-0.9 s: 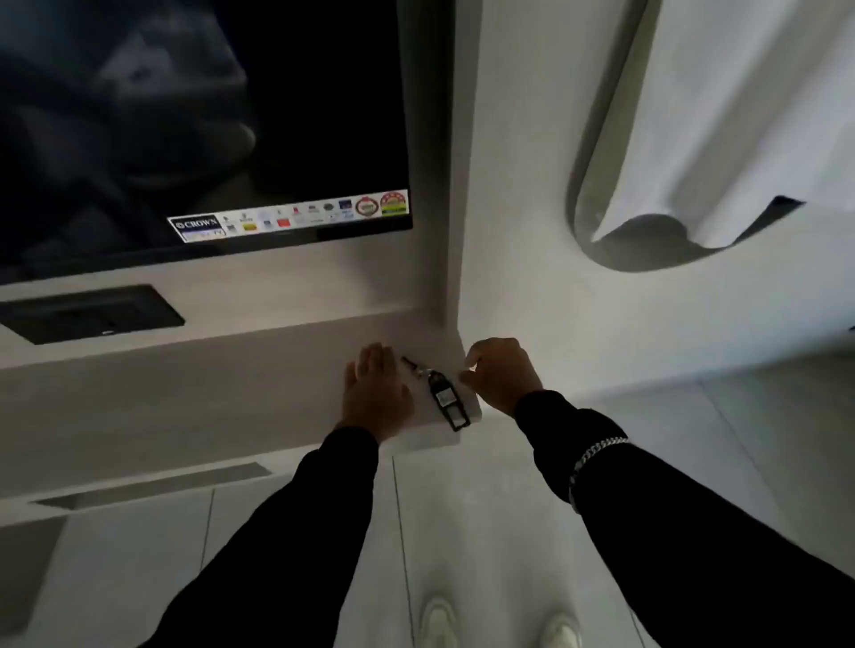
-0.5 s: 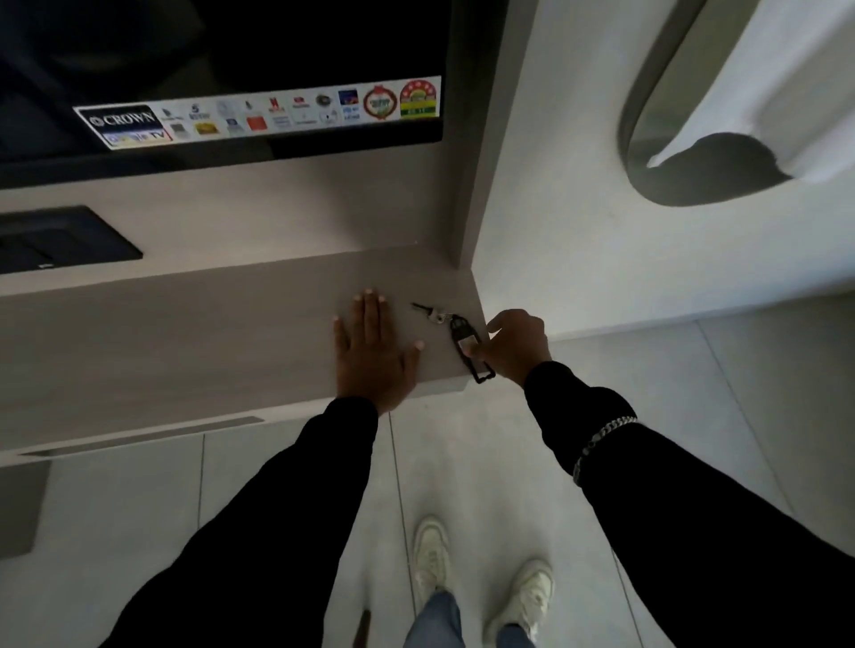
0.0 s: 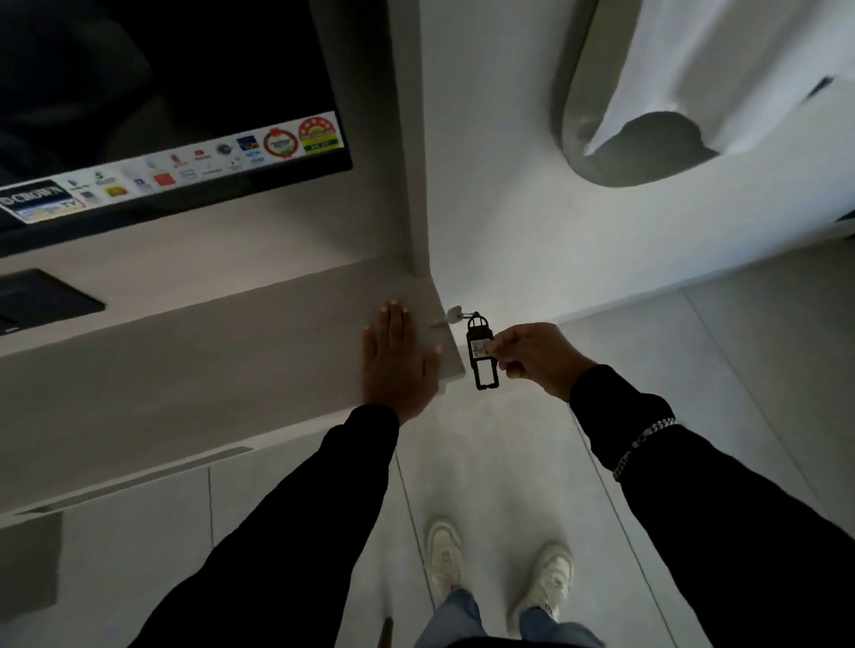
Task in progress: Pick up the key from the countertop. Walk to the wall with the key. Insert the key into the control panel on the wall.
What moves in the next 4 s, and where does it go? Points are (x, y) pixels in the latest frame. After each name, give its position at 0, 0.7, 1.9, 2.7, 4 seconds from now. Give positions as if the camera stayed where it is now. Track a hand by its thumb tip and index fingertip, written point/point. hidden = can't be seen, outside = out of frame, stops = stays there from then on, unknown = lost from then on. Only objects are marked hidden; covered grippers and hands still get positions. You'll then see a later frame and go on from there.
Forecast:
key with black tag: (480, 346) outside outside outside outside
left hand: (431, 349)/(399, 315) outside outside outside outside
right hand: (486, 352)/(492, 354) outside outside outside outside

